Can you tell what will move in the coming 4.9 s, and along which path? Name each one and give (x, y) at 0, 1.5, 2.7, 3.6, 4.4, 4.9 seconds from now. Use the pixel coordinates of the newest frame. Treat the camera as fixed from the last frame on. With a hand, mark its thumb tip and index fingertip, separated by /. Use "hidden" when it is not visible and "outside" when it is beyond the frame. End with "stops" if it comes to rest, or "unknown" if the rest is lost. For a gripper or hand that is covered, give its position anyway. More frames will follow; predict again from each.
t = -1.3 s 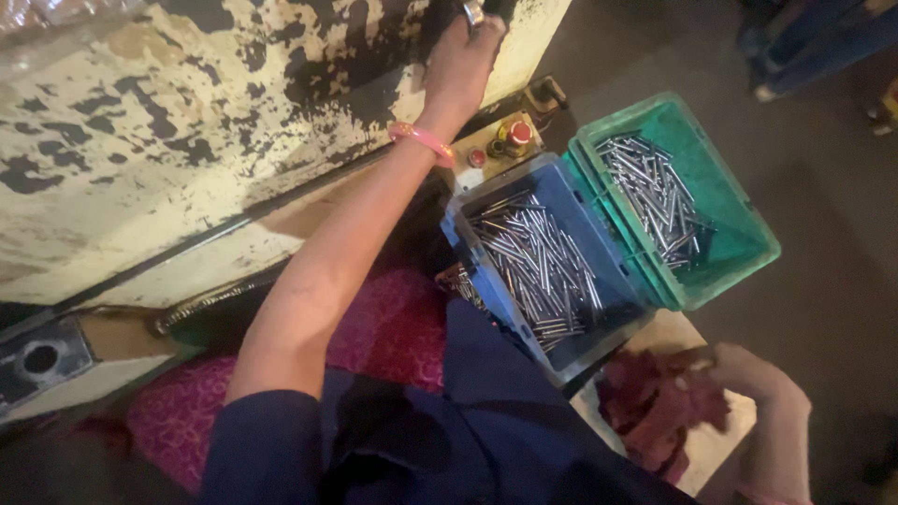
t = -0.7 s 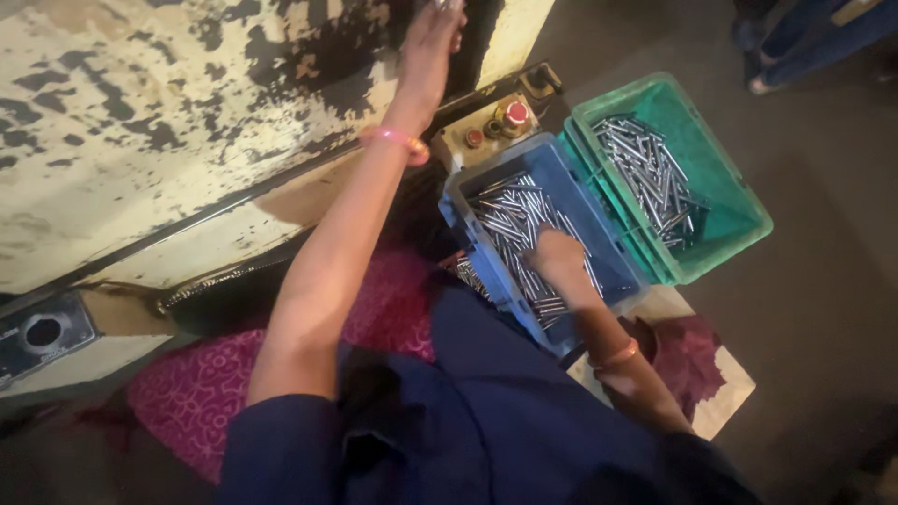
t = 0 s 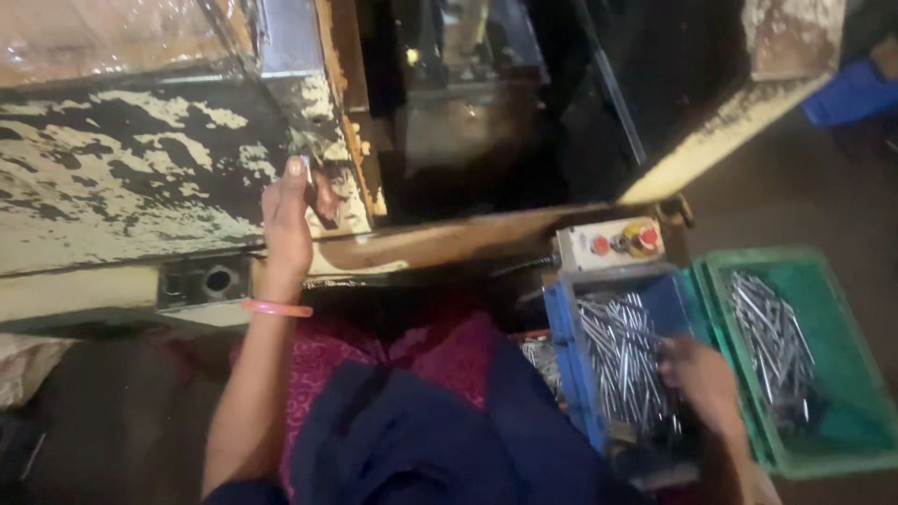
cream sliding machine door with plastic-covered cardboard top: (147, 112) outside stops
small steel rod: (654, 339) (412, 22) outside hidden hidden hidden
black rotary switch knob: (174, 285) (174, 285) (174, 285) hidden (174, 334) (188, 331)
left hand: (296, 165)/(325, 199) (306, 183)/(251, 158) (232, 267)/(191, 258) (180, 304)/(140, 291) (184, 327)/(184, 329) (183, 318)/(201, 336)
right hand: (669, 348)/(665, 351) (402, 34)/(396, 31) outside outside outside outside

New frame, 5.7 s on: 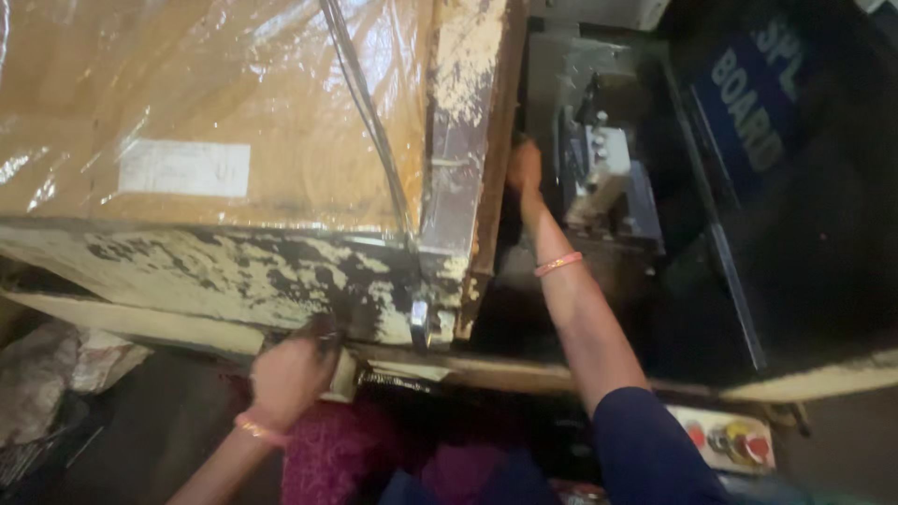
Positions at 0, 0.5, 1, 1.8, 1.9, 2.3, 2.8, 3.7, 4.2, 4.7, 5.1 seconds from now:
cream sliding machine door with plastic-covered cardboard top: (203, 189) (203, 189) (368, 286) (383, 249) (395, 242) (386, 211) stops
left hand: (336, 345)/(322, 329) (421, 339)/(363, 301) (491, 368)/(445, 302) (660, 438)/(633, 325) (658, 440)/(638, 326) (489, 274)/(486, 220) (426, 202)/(397, 137) (424, 203)/(400, 139) (417, 202)/(391, 139) stops
right hand: (503, 151)/(500, 152) (591, 304)/(596, 300) (639, 414)/(668, 404) outside outside (663, 295)/(650, 279) (501, 195)/(523, 131) stops

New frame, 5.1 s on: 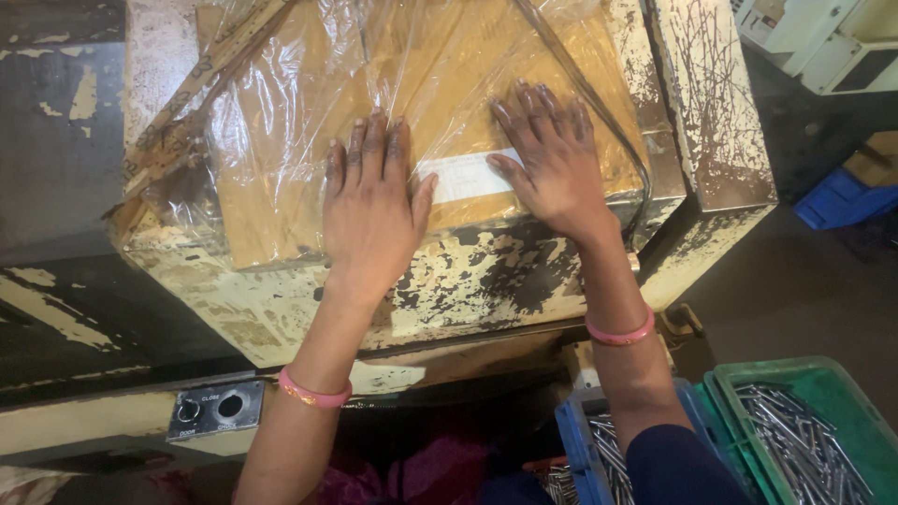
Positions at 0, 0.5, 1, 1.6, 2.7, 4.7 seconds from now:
left hand: (432, 177)/(396, 121) (431, 177)/(395, 123) (432, 178)/(395, 125) (432, 178)/(394, 125) (431, 177)/(393, 123) (408, 251)/(404, 247)

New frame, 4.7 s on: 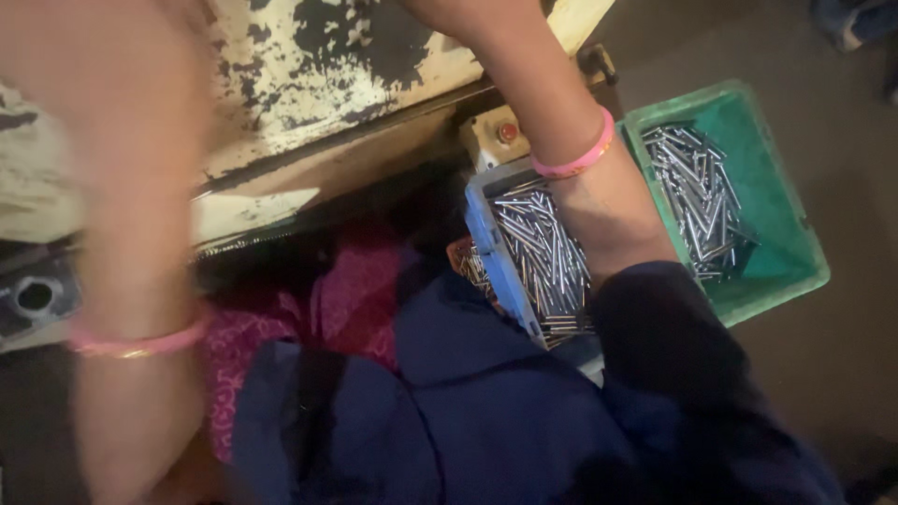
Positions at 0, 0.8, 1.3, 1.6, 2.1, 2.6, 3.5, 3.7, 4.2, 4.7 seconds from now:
cream sliding machine door with plastic-covered cardboard top: (281, 70) (281, 70) (281, 70) (281, 70) outside outside outside stops
small steel rod: hidden hidden (548, 173) (592, 149) (596, 135) (546, 102) outside outside outside hidden
left hand: (144, 8)/(138, 3) (524, 195)/(529, 189) (538, 165)/(544, 156) (530, 108)/(530, 90) outside (360, 51)/(369, 64) (259, 136)/(267, 153) (265, 141)/(271, 159) (271, 148)/(275, 165) (279, 151)/(274, 154)

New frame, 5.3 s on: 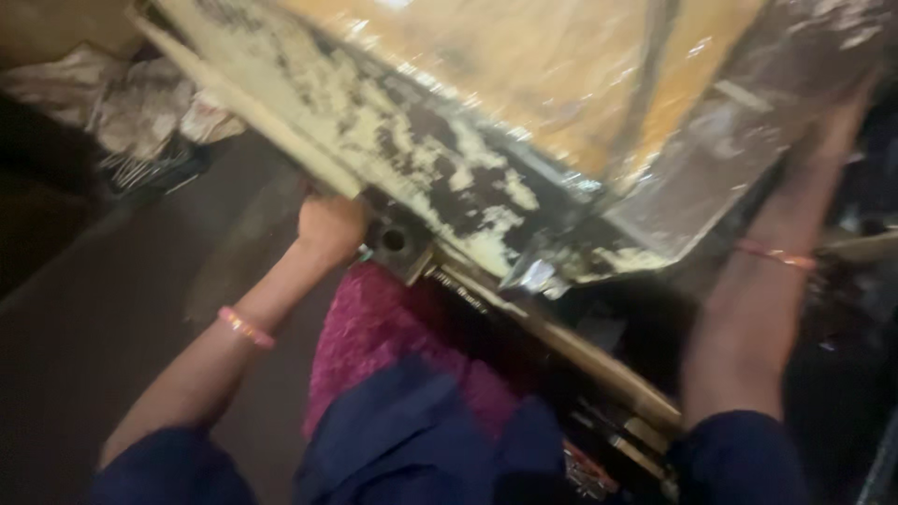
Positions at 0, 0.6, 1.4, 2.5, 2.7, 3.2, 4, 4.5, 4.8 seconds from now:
cream sliding machine door with plastic-covered cardboard top: (470, 91) (470, 91) (470, 91) (430, 19) (469, 63) (516, 144) (474, 106) stops
small steel rod: hidden hidden hidden (774, 348) (805, 416) (787, 484) hidden hidden hidden
black rotary switch knob: (351, 224) (344, 219) hidden (267, 163) stops
left hand: (358, 220)/(353, 223) (350, 203)/(346, 221) (398, 217)/(382, 206) (569, 288)/(541, 224) (617, 337)/(598, 257) (662, 445)/(722, 352) outside (558, 325)/(577, 323) (505, 284)/(531, 294)
right hand: (843, 20)/(817, 28) outside/(798, 17) (792, 51)/(767, 48) (779, 338)/(793, 297) (793, 404)/(819, 360) (813, 498)/(851, 481) outside (669, 441)/(663, 420) (667, 451)/(665, 432)

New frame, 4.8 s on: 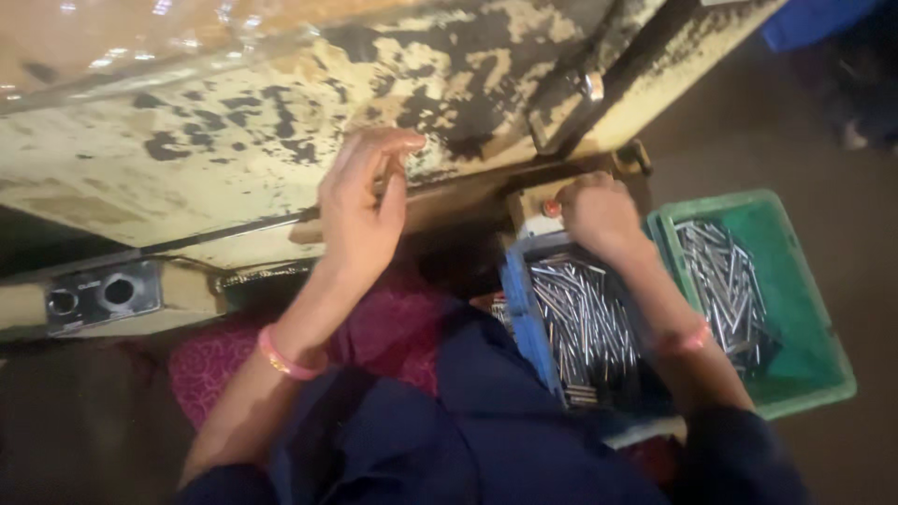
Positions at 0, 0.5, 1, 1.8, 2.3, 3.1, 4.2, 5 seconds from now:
left hand: (389, 162)/(413, 141) outside outside outside outside outside outside outside
right hand: (568, 199)/(557, 193) outside outside outside outside outside stops

